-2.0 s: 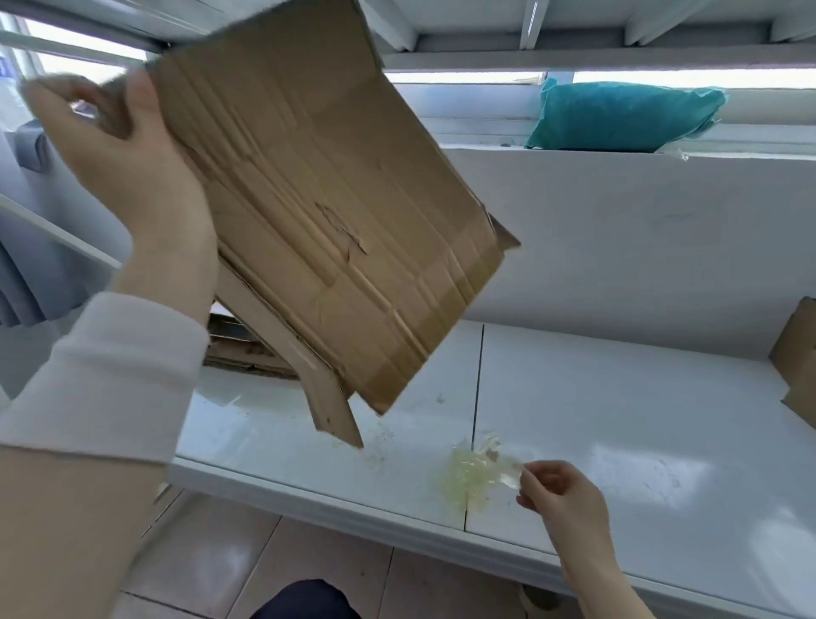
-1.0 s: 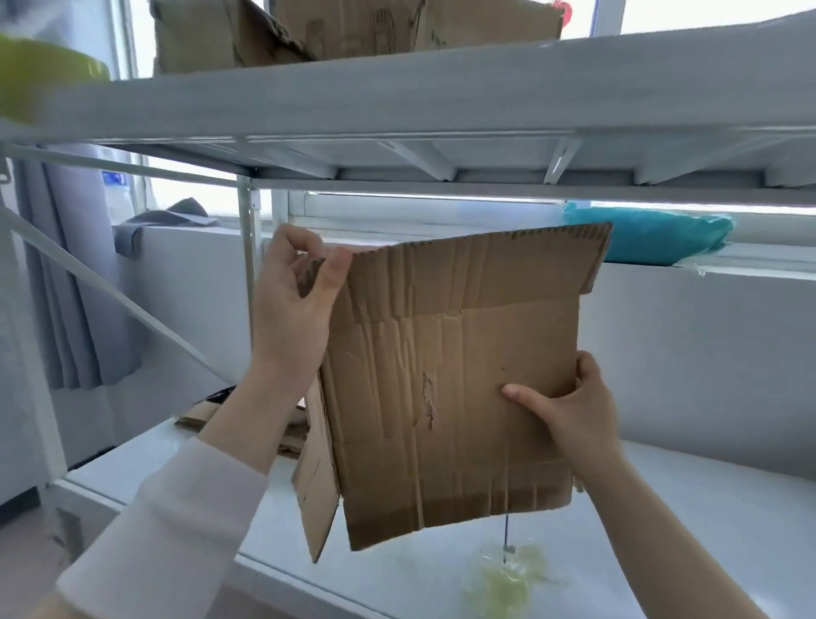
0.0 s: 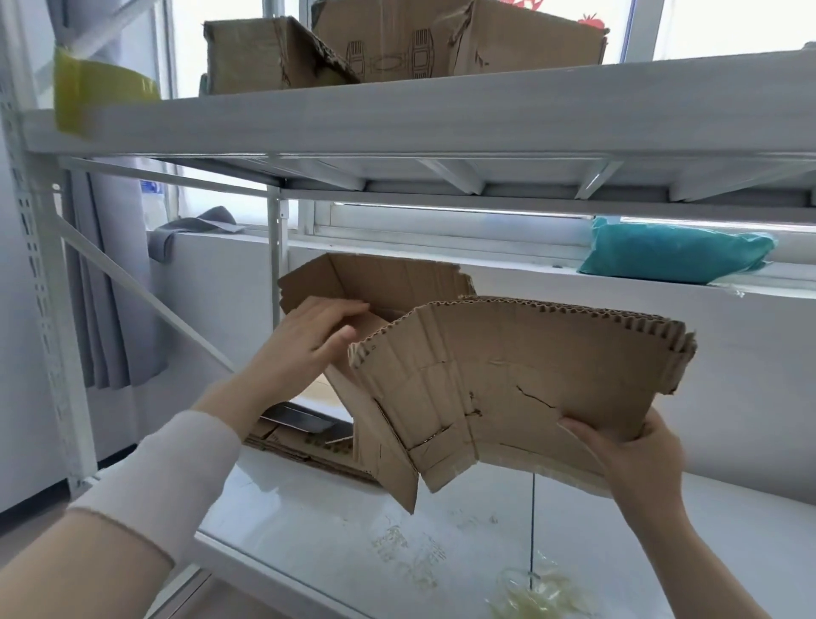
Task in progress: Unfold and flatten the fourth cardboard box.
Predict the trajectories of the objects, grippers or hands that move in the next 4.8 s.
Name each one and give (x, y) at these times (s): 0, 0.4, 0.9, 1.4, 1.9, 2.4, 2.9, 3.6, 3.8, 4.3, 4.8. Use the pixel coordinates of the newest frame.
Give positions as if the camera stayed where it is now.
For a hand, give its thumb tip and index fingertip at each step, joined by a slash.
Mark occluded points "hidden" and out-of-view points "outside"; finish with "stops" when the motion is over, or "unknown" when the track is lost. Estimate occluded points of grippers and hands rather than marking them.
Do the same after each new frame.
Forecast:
large brown cardboard box: (478, 376) (482, 366) (429, 344) (289, 514) (302, 572) (310, 578) (306, 580) (291, 585) (291, 582) (268, 611) (110, 598)
left hand: (353, 322)/(370, 304) (388, 296)/(368, 305) (296, 341)/(273, 323) (195, 466)/(179, 468) (217, 527)/(180, 516) (301, 502)/(285, 472) (305, 544)/(285, 503) outside/(283, 567) outside/(273, 578) outside outside
right hand: (557, 420)/(597, 413) (558, 409)/(599, 403) (544, 375)/(575, 355) (420, 496)/(442, 471) (431, 550)/(455, 520) (366, 569)/(394, 522) (384, 559)/(411, 516) (385, 508)/(411, 480) (386, 507)/(412, 478) (384, 510)/(426, 487) (360, 492)/(359, 505)

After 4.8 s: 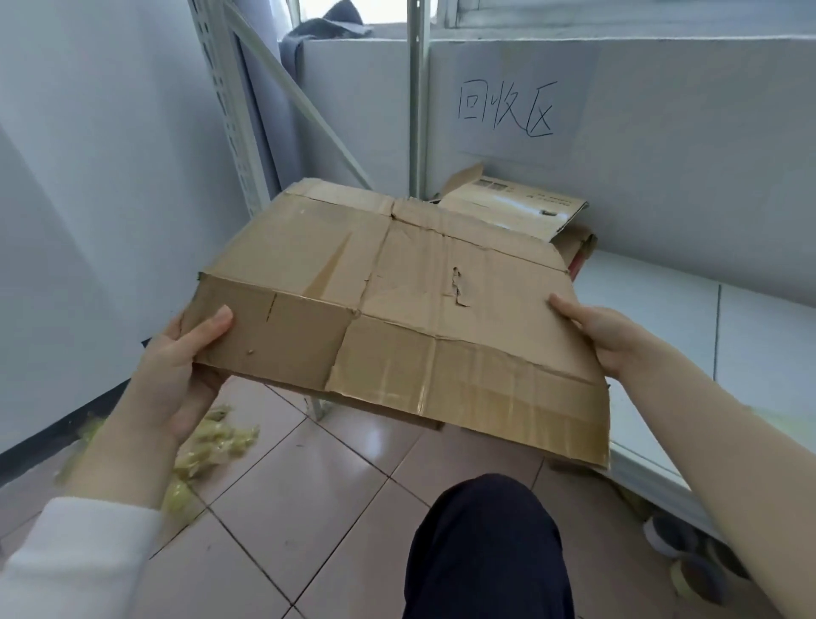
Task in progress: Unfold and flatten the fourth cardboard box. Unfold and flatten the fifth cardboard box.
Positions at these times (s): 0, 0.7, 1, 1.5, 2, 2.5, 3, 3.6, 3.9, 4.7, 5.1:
large brown cardboard box: (408, 306) (498, 143) (494, 196) (500, 189) outside stops
left hand: (227, 307)/(236, 286) (421, 179)/(419, 193) (428, 233)/(415, 247) (442, 222)/(423, 212) (600, 266)/(588, 258) outside unknown
right hand: (543, 299)/(537, 312) (571, 177)/(589, 184) (555, 245)/(584, 242) (539, 238)/(563, 236) (694, 291)/(708, 269) outside unknown

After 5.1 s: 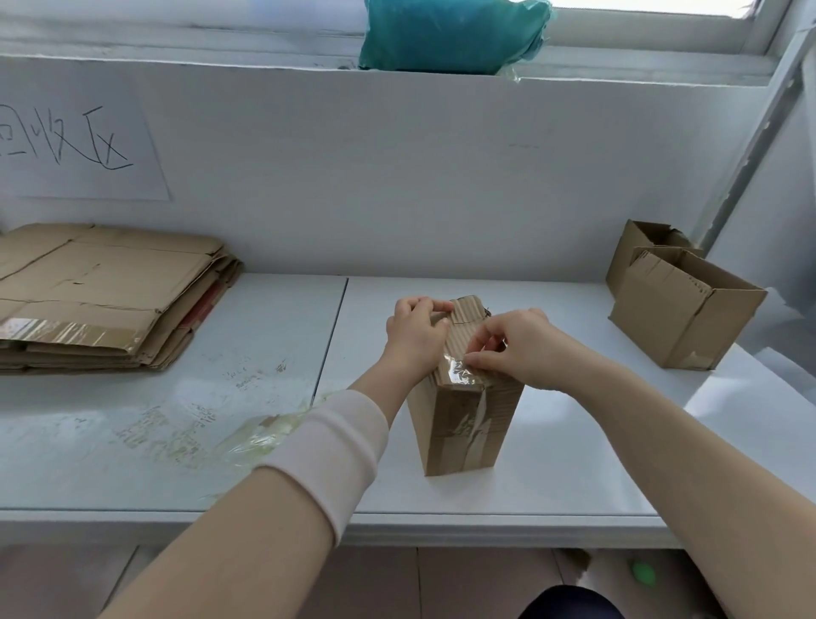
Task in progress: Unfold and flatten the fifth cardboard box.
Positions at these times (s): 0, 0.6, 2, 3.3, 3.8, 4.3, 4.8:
small brown cardboard box: (463, 393) (462, 398) (451, 389) (360, 280) (128, 232) (140, 318) (91, 360)
strip of yellowish clear tape: (472, 415) (476, 421) (488, 428) (414, 240) (283, 376) (277, 443) (299, 422)
left hand: (441, 317)/(453, 309) (460, 318)/(484, 322) (504, 378)/(541, 366) (373, 343)/(347, 218) (157, 241)/(40, 184) (175, 315)/(64, 258) (136, 352)/(29, 300)
right hand: (456, 353)/(463, 356) (489, 404)/(486, 393) (513, 444)/(522, 449) (426, 263)/(420, 273) (309, 389)/(308, 386) (290, 439)/(286, 443) (315, 430)/(316, 412)

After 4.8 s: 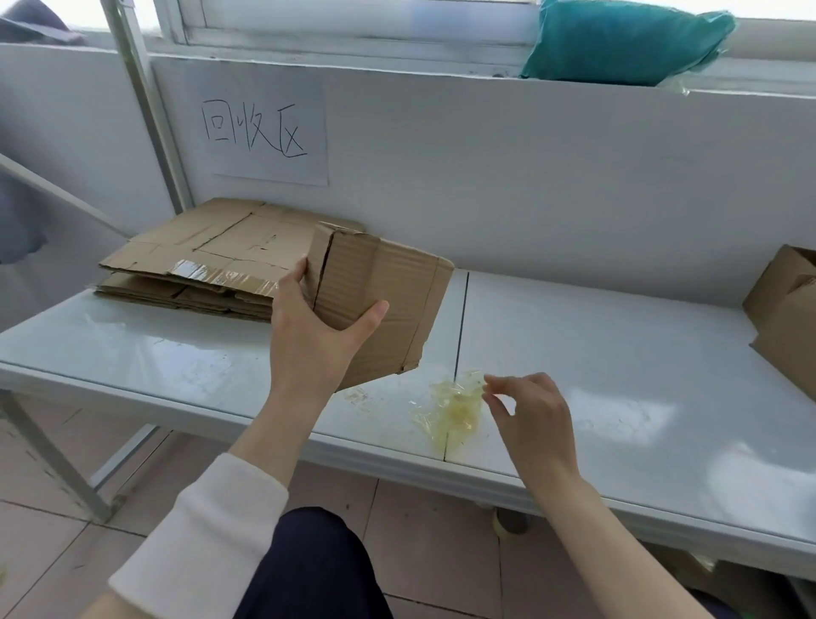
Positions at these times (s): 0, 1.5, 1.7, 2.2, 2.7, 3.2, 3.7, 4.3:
small brown cardboard box: (372, 304) (357, 293) (332, 285) (329, 328) (290, 324) (304, 380) (304, 390) (303, 391)
left hand: (387, 304)/(308, 254) (302, 247)/(302, 187) (311, 268)/(316, 173) (310, 297)/(303, 253) (194, 257)/(248, 269) (256, 341)/(225, 306) (282, 350)/(270, 328) (273, 350)/(256, 327)
right hand: (484, 396)/(485, 381) (341, 370)/(355, 341) (365, 354)/(378, 359) (379, 339)/(366, 297) (395, 281)/(399, 273) (344, 372)/(364, 367) (316, 378)/(334, 345) (321, 385)/(345, 352)

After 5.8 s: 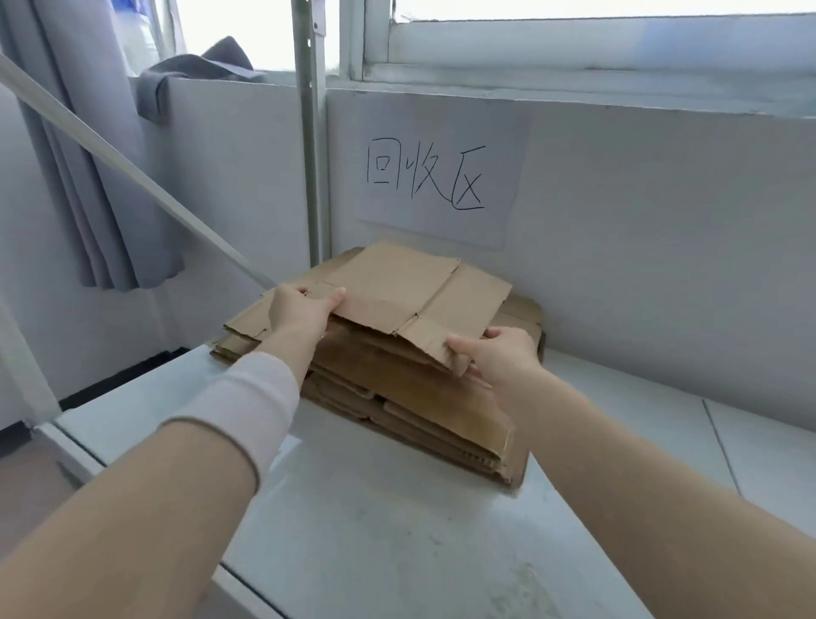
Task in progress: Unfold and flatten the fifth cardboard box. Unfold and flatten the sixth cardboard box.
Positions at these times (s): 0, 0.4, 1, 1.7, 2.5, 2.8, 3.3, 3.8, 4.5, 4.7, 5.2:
small brown cardboard box: (408, 300) (398, 323) (448, 313) stops
left hand: (343, 286)/(313, 289) (358, 315)/(347, 307) (468, 298)/(453, 281) unknown
right hand: (444, 336)/(458, 338) (433, 354)/(457, 357) (549, 371)/(560, 349) unknown

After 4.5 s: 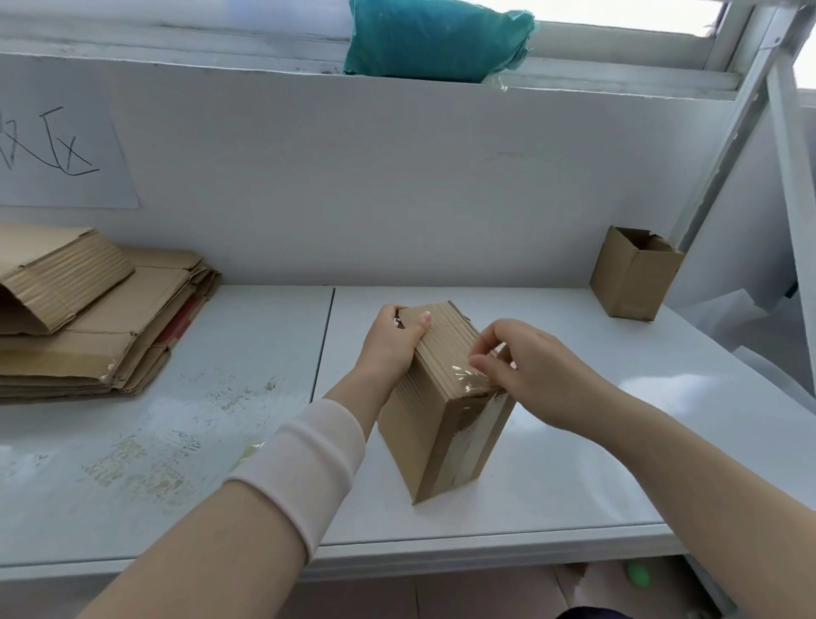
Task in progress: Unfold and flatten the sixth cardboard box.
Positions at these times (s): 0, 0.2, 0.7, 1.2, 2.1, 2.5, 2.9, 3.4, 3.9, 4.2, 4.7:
narrow brown cardboard box: (444, 402) (443, 402) (443, 402) (443, 404) (442, 430) (446, 431) (441, 425) (408, 372) (381, 368) (278, 306) (44, 322)
strip of yellowish clear tape: (468, 431) (466, 435) (466, 435) (466, 438) (472, 449) (468, 452) (464, 457) (461, 385) (428, 341) (397, 281) (355, 291)
left hand: (427, 307)/(416, 311) (425, 310)/(412, 312) (424, 310)/(411, 314) (422, 310)/(408, 312) (505, 378)/(504, 356) (513, 384)/(502, 355) (487, 426)/(506, 363) (410, 337)/(416, 283) (369, 402)/(399, 292) (279, 355)/(272, 245) (78, 355)/outside
right hand: (464, 353)/(473, 355) (455, 368)/(468, 366) (474, 366)/(485, 368) (464, 377)/(474, 357) (498, 417)/(497, 418) (480, 442)/(485, 448) (469, 451)/(500, 472) (447, 399)/(484, 382) (443, 347)/(441, 354) (391, 290)/(393, 296) (355, 305)/(360, 313)

